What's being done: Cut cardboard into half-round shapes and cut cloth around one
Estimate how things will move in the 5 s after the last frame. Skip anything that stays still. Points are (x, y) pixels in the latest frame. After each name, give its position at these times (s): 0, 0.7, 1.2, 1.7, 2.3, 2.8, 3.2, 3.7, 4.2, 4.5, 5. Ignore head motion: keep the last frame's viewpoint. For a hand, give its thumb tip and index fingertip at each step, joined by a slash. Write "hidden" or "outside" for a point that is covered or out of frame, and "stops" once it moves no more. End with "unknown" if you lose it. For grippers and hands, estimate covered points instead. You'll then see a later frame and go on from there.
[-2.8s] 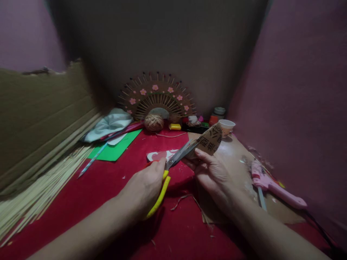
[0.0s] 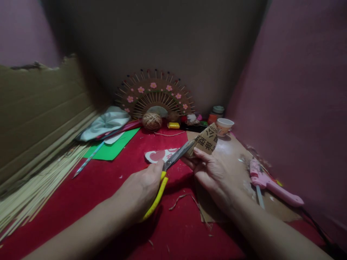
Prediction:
brown cardboard half-round with black print: (203, 142) (203, 142) (203, 142) (203, 142) (202, 144) (202, 144) (200, 145) (198, 146) (199, 146) (198, 146) (196, 147)
left hand: (163, 180)/(167, 167) (162, 177)/(165, 170) (155, 183)/(159, 175) (163, 176)/(167, 158) (162, 179)/(163, 172) (153, 182)/(157, 176) (163, 175)/(166, 164) (161, 178)/(164, 169) (163, 176)/(165, 169) (163, 178)/(167, 169) (162, 178)/(163, 170)
right hand: (194, 151)/(195, 144) (194, 150)/(194, 144) (192, 151)/(193, 145) (194, 151)/(195, 146) (191, 153)/(191, 144) (190, 154)/(191, 146) (189, 154)/(189, 147) (186, 159)/(187, 146) (187, 157)/(187, 147) (186, 158)/(185, 147) (185, 158)/(187, 151)

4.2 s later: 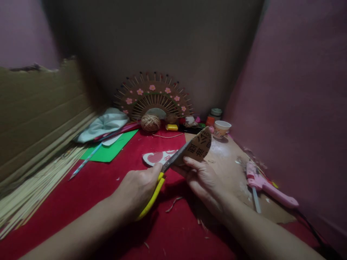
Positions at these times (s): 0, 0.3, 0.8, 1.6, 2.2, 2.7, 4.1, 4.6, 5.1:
scissors with yellow and red handles: (163, 169) (164, 169) (162, 169) (156, 159) (156, 160) (161, 168) (161, 167) (162, 170) (161, 170)
brown cardboard half-round with black print: (196, 148) (195, 148) (193, 149) (183, 163) (182, 163) (185, 161) (186, 159) (185, 162) (185, 162)
left hand: (160, 178)/(163, 171) (160, 180)/(164, 171) (159, 180)/(160, 172) (161, 176)/(162, 160) (162, 176)/(163, 161) (159, 175)/(161, 163) (155, 175)/(160, 154) (155, 177)/(160, 162) (157, 178)/(159, 161)
right hand: (184, 160)/(184, 149) (183, 160)/(183, 150) (182, 160)/(185, 153) (197, 145)/(199, 144) (195, 147)/(195, 146) (199, 145)/(198, 144) (198, 146)/(199, 147) stops

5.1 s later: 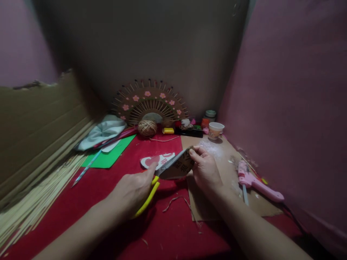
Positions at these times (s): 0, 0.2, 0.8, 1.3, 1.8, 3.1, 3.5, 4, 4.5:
scissors with yellow and red handles: (158, 173) (158, 171) (161, 173) (161, 174) (154, 167) (160, 175) (160, 176) (158, 170) (148, 158)
brown cardboard half-round with black print: (179, 165) (180, 162) (178, 169) (177, 170) (175, 169) (176, 172) (177, 172) (175, 171) (176, 166)
left hand: (154, 181)/(156, 165) (153, 180)/(155, 159) (154, 182)/(157, 167) (152, 184)/(156, 168) (151, 179)/(153, 158) (154, 185)/(156, 171) (153, 188)/(158, 171) (153, 180)/(155, 169) (160, 173)/(157, 160)
right hand: (190, 150)/(191, 151) (192, 149)/(193, 149) (186, 155)/(186, 155) (185, 156)/(186, 156) (186, 154)/(186, 154) (185, 156)/(185, 156) (185, 156)/(183, 156) (185, 155)/(185, 156) (188, 154)/(190, 150)

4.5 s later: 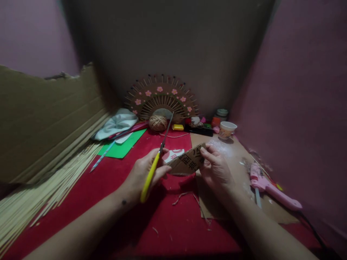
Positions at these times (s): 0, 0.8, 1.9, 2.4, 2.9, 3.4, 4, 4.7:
scissors with yellow and red handles: (160, 152) (161, 159) (166, 164) (166, 165) (169, 167) (168, 167) (171, 166) (163, 159)
brown cardboard half-round with black print: (187, 162) (202, 153) (202, 150) (200, 152) (200, 151) (197, 153) (196, 154) (194, 154)
left hand: (171, 167)/(169, 154) (164, 169)/(171, 150) (166, 171)/(172, 161) (163, 171)/(167, 165) (165, 173)/(170, 167) (164, 174)/(168, 165) (168, 174)/(171, 166) (164, 171)/(167, 156)
right hand: (201, 151)/(202, 147) (195, 161)/(193, 152) (197, 155)/(198, 146) (195, 157)/(197, 148) (194, 157)/(196, 148) (191, 161)/(193, 148) (190, 162)/(192, 148) (190, 161)/(190, 152)

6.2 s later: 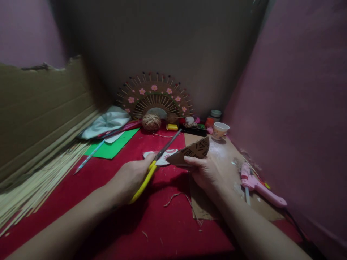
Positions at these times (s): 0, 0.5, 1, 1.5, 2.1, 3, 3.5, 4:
scissors with yellow and red handles: (156, 160) (141, 160) (134, 143) (129, 161) stops
brown cardboard half-round with black print: (190, 153) (174, 177) (191, 151) (191, 149) (191, 153) (209, 173) (212, 172) (212, 171)
white cardboard half-round with red print: (160, 157) (160, 157) (160, 157) (165, 158) (182, 149) (213, 182) stops
left hand: (156, 170)/(159, 159) (161, 161)/(159, 160) (141, 150)/(135, 150) (154, 161)/(154, 148) (188, 165)/(176, 147) (204, 175)/(207, 165) (207, 176)/(207, 174) (204, 180)/(207, 176)
right hand: (185, 159)/(185, 150) (174, 173)/(172, 158) (191, 152)/(191, 145) (194, 150)/(194, 141) (191, 149)/(188, 138) (214, 183)/(208, 176) (214, 183)/(209, 168) (217, 184)/(211, 174)

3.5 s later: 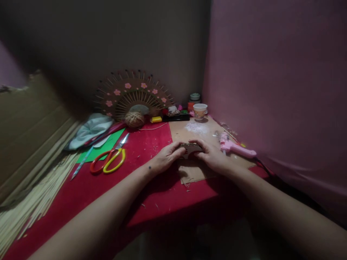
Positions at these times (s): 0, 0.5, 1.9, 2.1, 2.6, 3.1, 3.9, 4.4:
white cardboard half-round with red print: (190, 150) (191, 151) (197, 150) (198, 150) (200, 149) (199, 149) (129, 109) (90, 116)
left hand: (185, 149)/(187, 149) (185, 154)/(188, 151) (184, 151)/(180, 153) (184, 151)/(180, 153) (184, 151)/(180, 152) (183, 154)/(179, 154) (141, 130)/(139, 131) (129, 131)/(129, 130)
right hand: (194, 154)/(188, 143) (197, 155)/(190, 148) (203, 156)/(191, 147) (205, 150)/(195, 141) (209, 153)/(203, 152) (207, 153)/(203, 153) (166, 149)/(166, 133) (120, 243)/(104, 247)

